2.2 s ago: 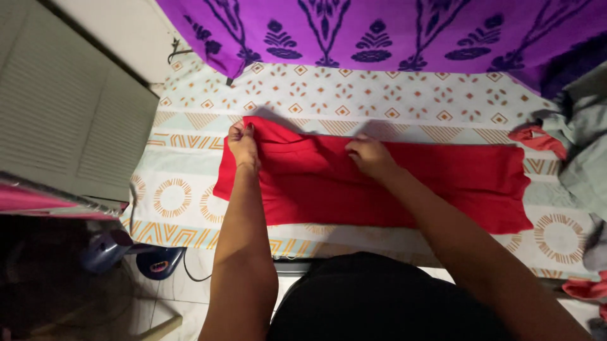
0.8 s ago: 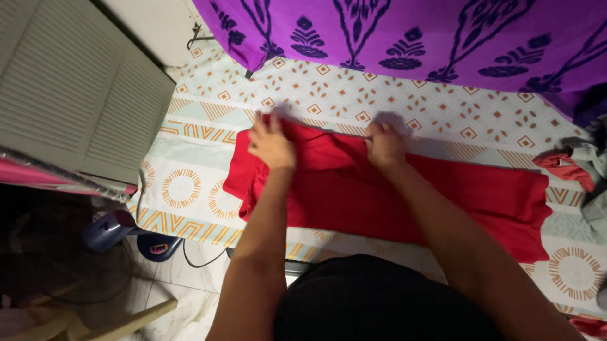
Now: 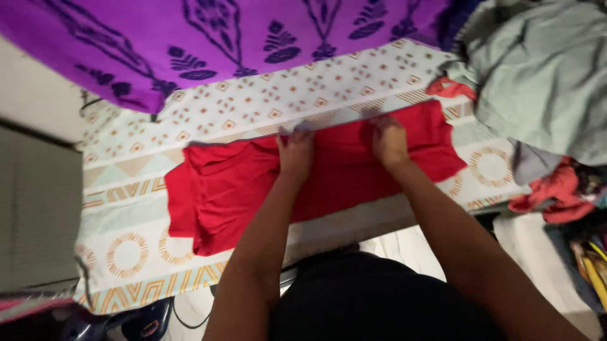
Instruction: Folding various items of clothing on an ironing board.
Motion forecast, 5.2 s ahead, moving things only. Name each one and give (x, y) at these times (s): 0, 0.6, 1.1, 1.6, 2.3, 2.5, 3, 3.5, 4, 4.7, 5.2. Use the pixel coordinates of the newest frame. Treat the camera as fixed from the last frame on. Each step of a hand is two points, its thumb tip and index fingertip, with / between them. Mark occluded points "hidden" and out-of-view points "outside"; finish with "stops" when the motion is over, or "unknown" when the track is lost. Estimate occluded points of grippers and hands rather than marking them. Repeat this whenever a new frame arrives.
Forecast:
red polo shirt: (318, 175) (323, 162) (322, 167) (310, 180) (310, 180) (308, 180) (303, 185) (263, 196) (251, 194) (319, 172) (274, 177)
left hand: (309, 144)/(310, 135) (320, 124)/(319, 117) (312, 120)/(309, 114) (358, 157)/(343, 132) (319, 161)/(303, 136) (338, 179)/(327, 153) (349, 184)/(341, 155) (272, 162)/(285, 150) (218, 184)/(245, 168) (354, 151)/(349, 141) (288, 150)/(293, 142)
right hand: (377, 131)/(372, 122) (425, 110)/(431, 94) (435, 102)/(436, 97) (372, 146)/(372, 123) (401, 152)/(411, 131) (417, 150)/(443, 131) (416, 143)/(412, 127) (323, 147)/(317, 125) (271, 159)/(264, 138) (433, 113)/(431, 89) (335, 149)/(330, 123)

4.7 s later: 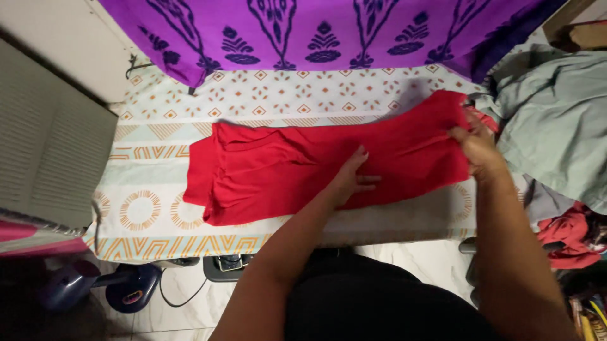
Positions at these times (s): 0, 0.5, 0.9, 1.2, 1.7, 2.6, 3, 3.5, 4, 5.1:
red polo shirt: (327, 166) (282, 167) (281, 168) (279, 168) (285, 160) (298, 160) (298, 163) (290, 165) (283, 161) (258, 173)
left hand: (364, 154)/(360, 146) (300, 143)/(306, 138) (308, 157)/(281, 130) (314, 176)/(294, 163) (307, 181)/(290, 157) (323, 144)/(298, 124) (323, 141)/(309, 131) (308, 142)/(306, 131) (326, 169)/(320, 145) (220, 168)/(224, 161)
right hand: (447, 130)/(448, 108) (346, 149)/(346, 124) (367, 162)/(380, 150) (366, 165)/(379, 154) (374, 152)/(380, 148) (383, 152)/(384, 129) (382, 126)/(380, 112) (376, 124)/(379, 123) (364, 159)/(373, 145) (240, 175)/(226, 154)

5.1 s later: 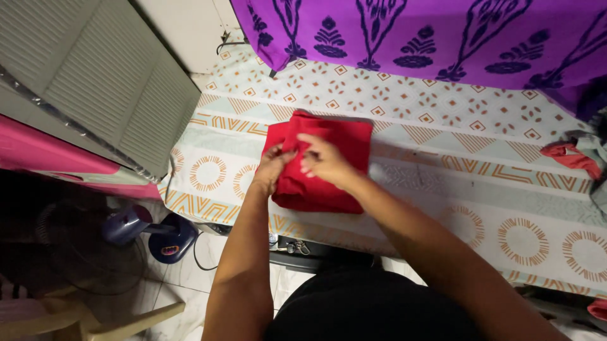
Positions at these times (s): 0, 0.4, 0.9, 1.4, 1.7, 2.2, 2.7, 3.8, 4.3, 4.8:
red polo shirt: (321, 163) (322, 163) (326, 155) (376, 115) (367, 159) (370, 157) (372, 156) (382, 149) (498, 196) outside
left hand: (291, 149)/(294, 143) (292, 164)/(283, 140) (346, 163)/(329, 139) (318, 129)/(340, 121) (335, 152)/(330, 139) (329, 127)/(329, 128) (320, 122)/(317, 125) (352, 148)/(324, 134) (443, 167)/(436, 152) outside
right hand: (307, 160)/(300, 137) (346, 158)/(345, 138) (359, 168)/(355, 151) (364, 181)/(348, 156) (367, 207)/(360, 195) (410, 133)/(413, 122) (420, 133)/(421, 129) (399, 164)/(423, 147) (496, 202)/(504, 181) outside

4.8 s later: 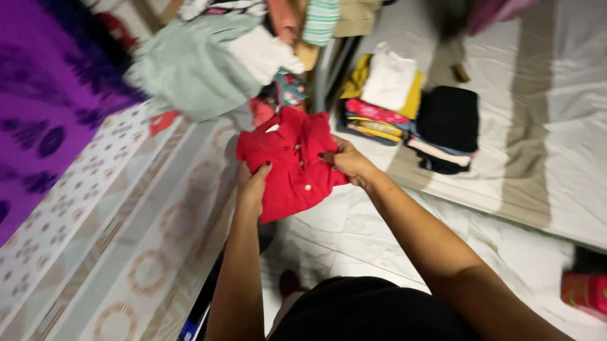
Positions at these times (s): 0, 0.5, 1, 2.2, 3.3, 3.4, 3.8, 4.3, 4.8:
red polo shirt: (289, 161) (384, 107) (434, 61) (418, 76) (437, 95) stops
pale green shorts: (194, 68) (194, 68) (194, 68) (194, 68) (217, 81) (215, 83) (206, 80) (204, 94) (187, 118)
black, white and pink patterned garment: (223, 8) (223, 8) (223, 8) (223, 8) (223, 8) (223, 8) (250, 30) (249, 35) (258, 24)
left hand: (269, 164)/(256, 152) (358, 104)/(352, 93) (401, 64)/(394, 49) (407, 94)/(401, 71) (254, 83)/(238, 56) (251, 85)/(237, 63) (225, 89)/(217, 76) (203, 103)/(180, 80) (206, 82)/(204, 78)
right hand: (319, 157)/(313, 138) (410, 116)/(413, 100) (454, 74)/(460, 59) (413, 108)/(418, 75) (275, 71)/(266, 58) (275, 64)/(268, 54) (270, 47)/outside (262, 14)/outside outside

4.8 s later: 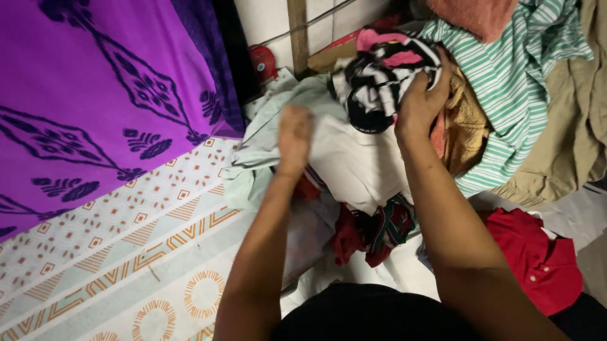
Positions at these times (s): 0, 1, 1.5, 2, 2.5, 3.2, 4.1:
pale green shorts: (275, 133) (261, 154) (216, 215) (174, 231) (155, 222) (182, 238) (183, 228)
black, white and pink patterned garment: (387, 81) (365, 95) stops
left hand: (308, 120)/(308, 113) (262, 178)/(261, 161) (114, 249)/(105, 226) outside (8, 264)/outside (92, 282)/(76, 300) (102, 269)/(85, 285)
right hand: (423, 73)/(441, 49) (334, 147)/(315, 118) (282, 174)/(278, 149) (265, 150)/(268, 132) (210, 119)/(211, 111) (180, 268)/(167, 258) (247, 272)/(239, 256)

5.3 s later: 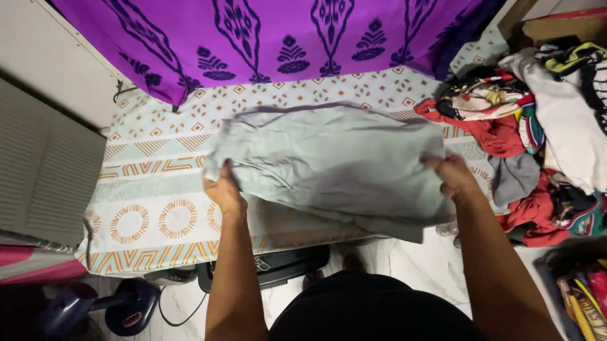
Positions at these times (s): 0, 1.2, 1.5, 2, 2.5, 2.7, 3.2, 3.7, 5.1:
pale green shorts: (327, 166) (318, 167) (323, 152) (321, 161) (333, 161) stops
left hand: (231, 164)/(218, 159) (323, 163)/(325, 154) (410, 204)/(405, 152) (345, 200)/(353, 180) (355, 202)/(358, 181) (347, 182)/(343, 154) (303, 158)/(281, 141) (293, 155)/(274, 137) (263, 183)/(232, 170)
right hand: (424, 162)/(427, 158) (401, 138)/(412, 130) (428, 94)/(433, 86) (409, 175)/(426, 172) (420, 169)/(437, 144) (357, 167)/(360, 144) (375, 142)/(386, 119) (351, 137)/(350, 117) (360, 191)/(365, 166)

